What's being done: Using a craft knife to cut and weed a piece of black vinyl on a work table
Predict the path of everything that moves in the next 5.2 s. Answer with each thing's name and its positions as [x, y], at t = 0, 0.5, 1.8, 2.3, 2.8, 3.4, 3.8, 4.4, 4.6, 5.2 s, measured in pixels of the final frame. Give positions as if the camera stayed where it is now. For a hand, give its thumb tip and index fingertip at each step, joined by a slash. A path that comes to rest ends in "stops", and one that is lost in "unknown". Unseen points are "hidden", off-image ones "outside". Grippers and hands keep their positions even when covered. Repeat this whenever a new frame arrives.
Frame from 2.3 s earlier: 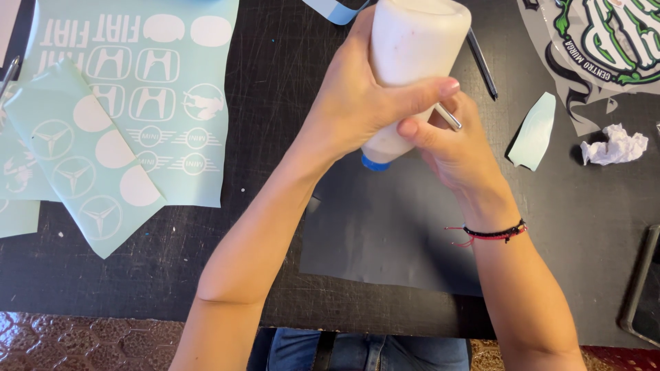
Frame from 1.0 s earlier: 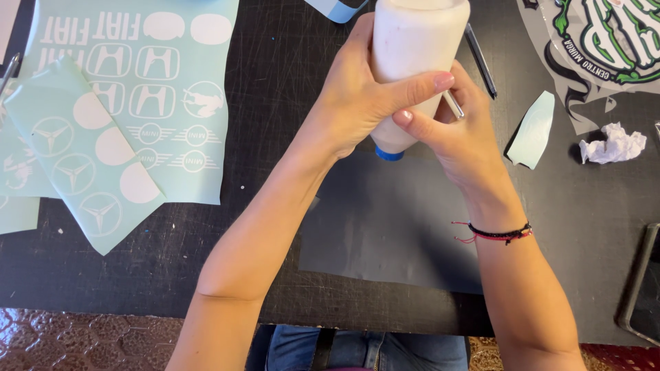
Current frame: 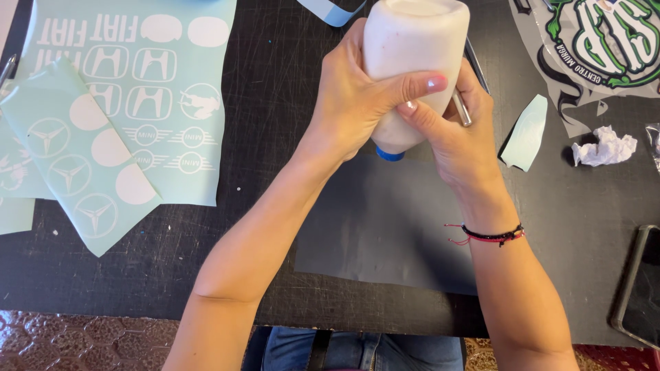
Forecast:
white plastic bottle with blue cap: [410, 69] [416, 59] [416, 75] [420, 76] [419, 76] [414, 77] [415, 78] [408, 75] [408, 75] [400, 80]
silver craft knife: [460, 106] [442, 108] [440, 124] [444, 127] [445, 126] [439, 123] [439, 126] [437, 119] stops
left hand: [442, 82]/[406, 40] [441, 80]/[405, 8] [450, 99]/[423, 25] [461, 97]/[421, 22] [462, 97]/[419, 20] [454, 95]/[411, 30] [450, 101]/[417, 21] [451, 91]/[410, 22] [450, 91]/[410, 24] [432, 67]/[403, 42]
right hand: [401, 101]/[418, 53] [406, 104]/[422, 48] [385, 131]/[398, 74] [389, 130]/[394, 87] [392, 130]/[396, 73] [389, 128]/[392, 70] [387, 135]/[401, 67] [386, 125]/[389, 58] [388, 124]/[386, 73] [389, 112]/[393, 95]

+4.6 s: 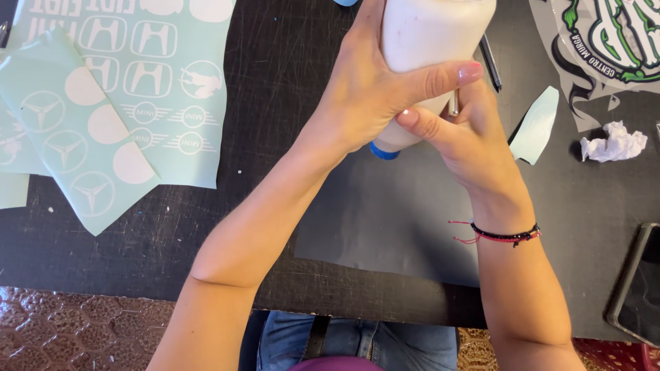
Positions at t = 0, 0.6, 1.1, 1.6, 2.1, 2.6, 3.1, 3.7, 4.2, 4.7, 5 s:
white plastic bottle with blue cap: [426, 55] [416, 61] [415, 63] [426, 65] [442, 86] [394, 37] [413, 52] stops
silver craft knife: [454, 103] [451, 99] [450, 98] [475, 82] [501, 65] [529, 48] [490, 64] [478, 71] stops
left hand: [471, 72]/[431, 0] [455, 45]/[420, 21] [453, 41]/[417, 29] [434, 27]/[415, 8] [412, 97]/[450, 32] [414, 77]/[377, 21] [422, 97]/[396, 43] stops
right hand: [402, 107]/[401, 53] [403, 94]/[407, 77] [404, 93]/[406, 82] [430, 71]/[412, 71] [500, 30]/[399, 88] [549, 32]/[523, 18] [476, 48]/[485, 56] [461, 60]/[468, 61] stops

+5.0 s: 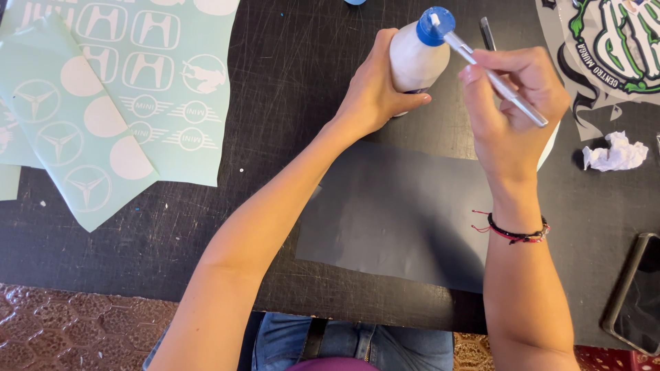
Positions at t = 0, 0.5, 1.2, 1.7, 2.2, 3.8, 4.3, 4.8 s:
silver craft knife: [490, 73] [512, 69] [445, 258] [483, 229] [475, 200] [515, 269] [485, 242] [466, 225]
black vinyl sheet: [400, 213] [400, 213] [400, 213] [402, 213] [378, 210] hidden hidden [411, 208]
left hand: [428, 99]/[404, 47] [426, 98]/[403, 46] [302, 263]/[321, 189] [320, 259]/[335, 234] [321, 248]/[331, 246] unknown
right hand: [475, 63]/[477, 65] [497, 57]/[503, 53] [446, 262]/[445, 255] [484, 227]/[484, 226] [478, 199]/[476, 200] [519, 260]/[510, 269] [484, 231]/[477, 243] [464, 214]/[462, 230]

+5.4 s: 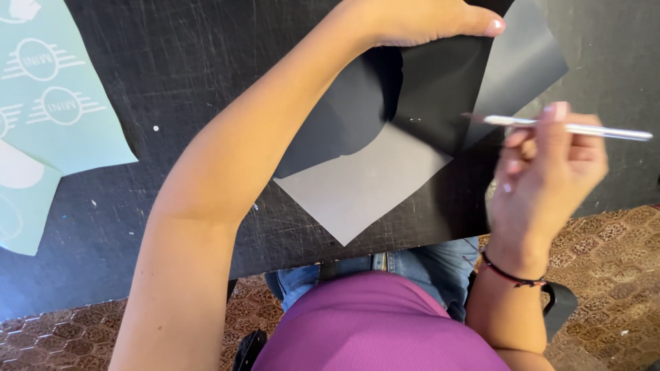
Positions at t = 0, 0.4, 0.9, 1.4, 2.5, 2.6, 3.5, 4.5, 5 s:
silver craft knife: [557, 127] outside [598, 130] [547, 142] [521, 127] [552, 125] [554, 158] [538, 152] [573, 160]
black vinyl sheet: [412, 100] [412, 101] [404, 96] [391, 99] [393, 98] [394, 98] [400, 100] [401, 96] [399, 94]
left hand: [498, 24]/[443, 14] [460, 48]/[431, 2] [431, 37]/[400, 54] [449, 20]/[433, 23] [449, 15]/[421, 31] [449, 15]/[421, 31] [485, 51]/[439, 52] [486, 48]/[433, 47] [496, 41]/[484, 38]
right hand: [556, 104]/[543, 131] outside/[625, 86] unknown

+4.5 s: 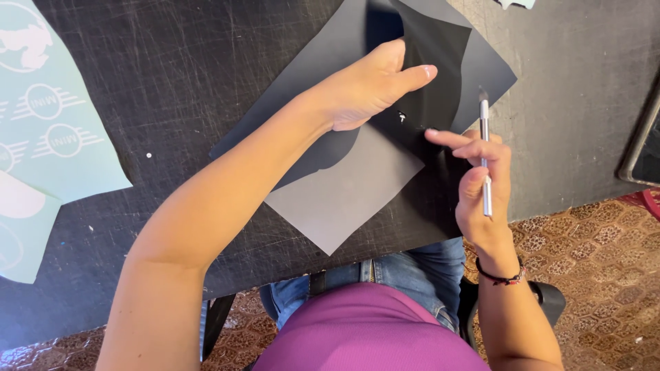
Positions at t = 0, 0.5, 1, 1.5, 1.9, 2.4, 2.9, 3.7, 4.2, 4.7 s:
silver craft knife: [485, 151] [517, 157] [501, 169] [462, 165] [566, 183] [571, 182] [576, 176] [579, 177] [492, 175] [462, 160]
left hand: [433, 68]/[390, 70] [439, 62]/[432, 59] [450, 48]/[457, 12] [462, 46]/[467, 16] [477, 45]/[473, 33] [311, 177]/[328, 206] [301, 184]/[317, 208] [342, 147]/[354, 163] [466, 17]/[424, 27] [463, 11]/[433, 23]
right hand: [481, 174]/[464, 159] [515, 177]/[496, 162] [483, 193]/[476, 175] [436, 171]/[453, 160] [530, 200]/[529, 182] [549, 192]/[547, 178] [560, 184]/[554, 173] [564, 188]/[556, 178] [472, 189]/[460, 189] [434, 187]/[431, 168]

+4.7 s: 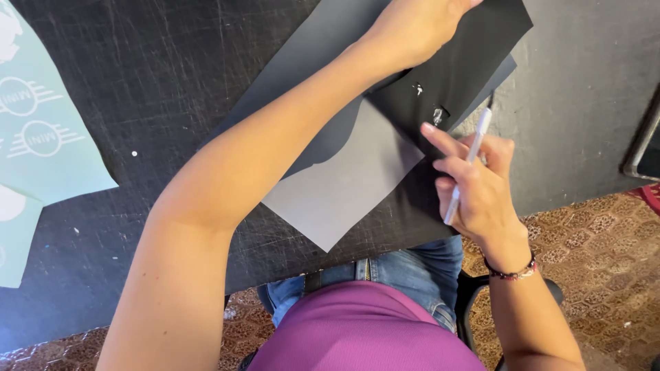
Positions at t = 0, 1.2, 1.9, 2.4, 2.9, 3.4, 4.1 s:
silver craft knife: [469, 158] [477, 161] [471, 177] [523, 201] [442, 148] [477, 185] [521, 201]
left hand: outside/[440, 10] [456, 6]/[482, 3] outside/[437, 2] outside/[460, 2] outside/[449, 15] [477, 6]/[450, 20] outside/[480, 14]
right hand: [439, 187]/[436, 165] [450, 177]/[443, 169] [448, 187]/[436, 160] [503, 216]/[475, 213] [421, 163]/[423, 159] [452, 200]/[450, 192] [505, 228]/[489, 198]

